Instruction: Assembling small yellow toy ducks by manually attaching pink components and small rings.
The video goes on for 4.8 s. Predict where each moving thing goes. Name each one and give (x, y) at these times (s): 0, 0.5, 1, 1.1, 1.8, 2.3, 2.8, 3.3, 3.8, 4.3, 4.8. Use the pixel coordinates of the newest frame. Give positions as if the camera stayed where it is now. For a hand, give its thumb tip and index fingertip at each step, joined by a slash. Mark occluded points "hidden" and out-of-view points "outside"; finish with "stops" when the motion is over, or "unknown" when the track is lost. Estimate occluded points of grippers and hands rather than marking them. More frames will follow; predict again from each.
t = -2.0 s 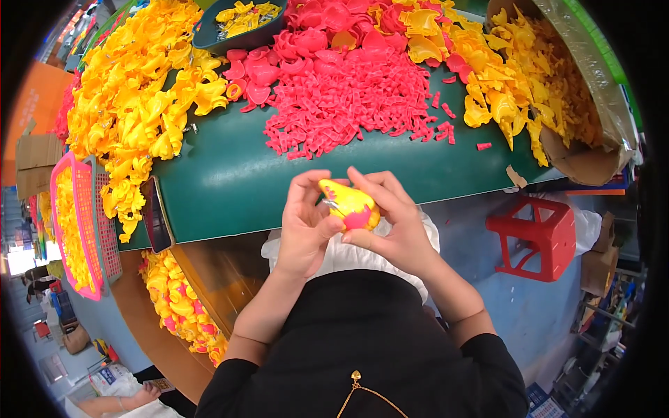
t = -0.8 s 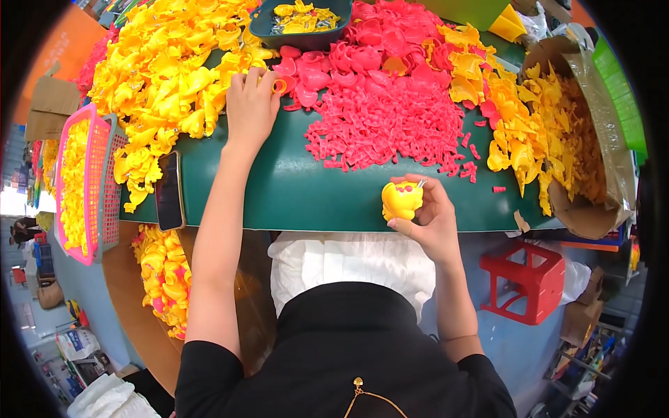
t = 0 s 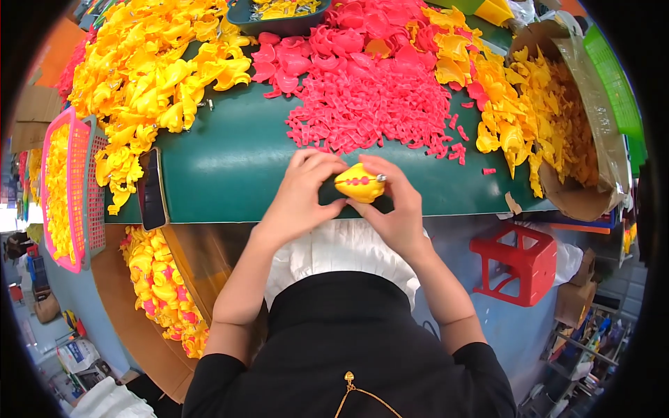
yellow and pink toy duck: (361, 184) (344, 182) hidden hidden hidden hidden hidden hidden hidden hidden hidden
yellow duck body with metal pin: hidden hidden hidden hidden hidden hidden (331, 185) (332, 181) (352, 196) (353, 190) (340, 197)
small pink comb piece: hidden hidden hidden hidden (322, 191) (369, 193) (375, 182) (379, 175) (387, 180) (364, 187) hidden
yellow duck half shell: hidden hidden hidden hidden (184, 132) (177, 146) stops
left hand: (339, 202)/(340, 172) (325, 195)/(322, 173) (142, 255)/(135, 245) (150, 194)/(144, 178) (171, 140)/(166, 125) (163, 136)/(154, 137) (342, 213)/(331, 202) (325, 224)/(334, 194) (331, 215)/(340, 204) (342, 211)/(351, 204) (336, 219)/(341, 205)
right hand: (353, 199)/(366, 163) (345, 204)/(355, 157) (349, 206)/(348, 170) (348, 200)/(346, 175) (328, 214)/(327, 189) (370, 197)/(371, 188) (381, 194)/(385, 174) (381, 186)/(377, 170) (393, 189)/(395, 182) (370, 201)/(373, 191) (463, 88)/(465, 83)

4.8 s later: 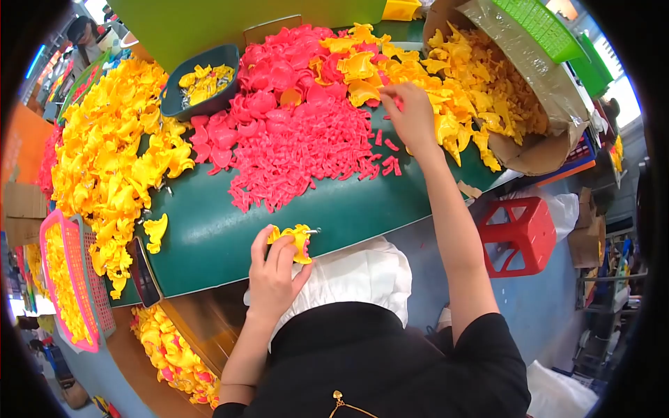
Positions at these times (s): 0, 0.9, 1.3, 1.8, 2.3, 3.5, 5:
yellow duck body with metal pin: (295, 242) (307, 233) (311, 233) (309, 229) (307, 226) (307, 224) (305, 232)
curved pink shell piece: hidden hidden (374, 43) (322, 218) (320, 222) (313, 221) (301, 244)
yellow duck half shell: (364, 92) (364, 92) (364, 92) (364, 92) (364, 92) (364, 92) (357, 209)
left hand: (299, 262)/(296, 250) (307, 253)/(310, 239) (311, 249)/(313, 239) unknown
right hand: (378, 102)/(379, 95) (391, 120)/(386, 110) (378, 48)/(372, 32) (322, 215)/(323, 208) (318, 219)/(318, 214) (318, 224)/(317, 215) (348, 228)/(358, 185)

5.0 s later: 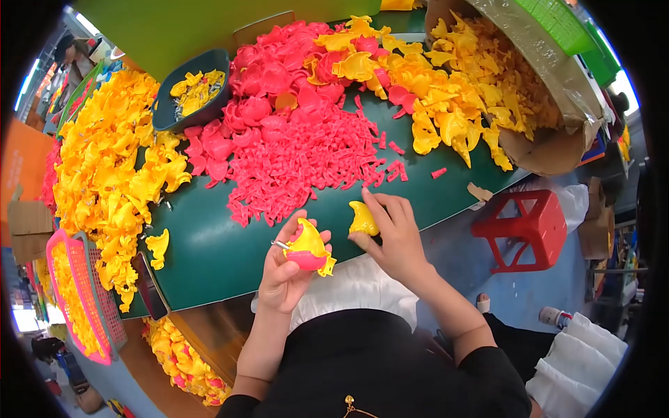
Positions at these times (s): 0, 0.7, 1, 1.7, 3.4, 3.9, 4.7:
yellow duck body with metal pin: (308, 248) (331, 253) (328, 254) (325, 269) (363, 208) (336, 213) (219, 228)
yellow duck half shell: (363, 219) (339, 252) (335, 253) hidden hidden hidden hidden
left hand: (296, 266)/(302, 212) (338, 277)/(315, 220) (324, 274)/(310, 220) (338, 279)/(317, 247) (68, 247)/(68, 230) (89, 240)/(80, 230) (79, 279)/(71, 278)
right hand: (355, 239)/(364, 194) (335, 277)/(333, 232) (329, 288)/(326, 232) (331, 281)/(322, 243) (349, 226)/(360, 185) (329, 233)/(337, 195) (229, 248)/(211, 216)

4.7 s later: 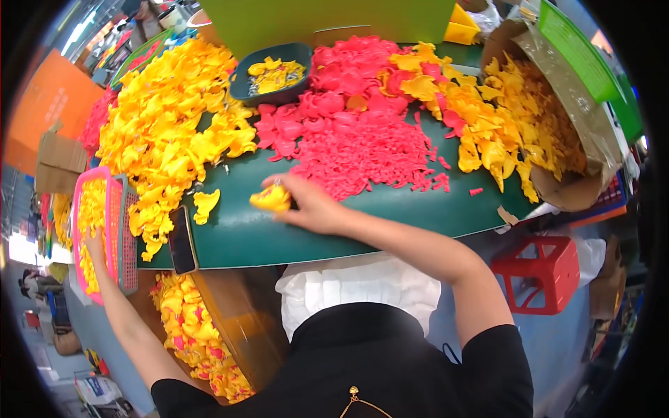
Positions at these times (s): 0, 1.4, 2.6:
yellow duck body with metal pin: (272, 199) (404, 176) (361, 183)
left hand: (95, 225)/(87, 222) (346, 182)/(348, 161) (253, 208)/(250, 190)
right hand: (277, 219)/(267, 186) (393, 192)/(407, 159) (360, 200)/(364, 166)

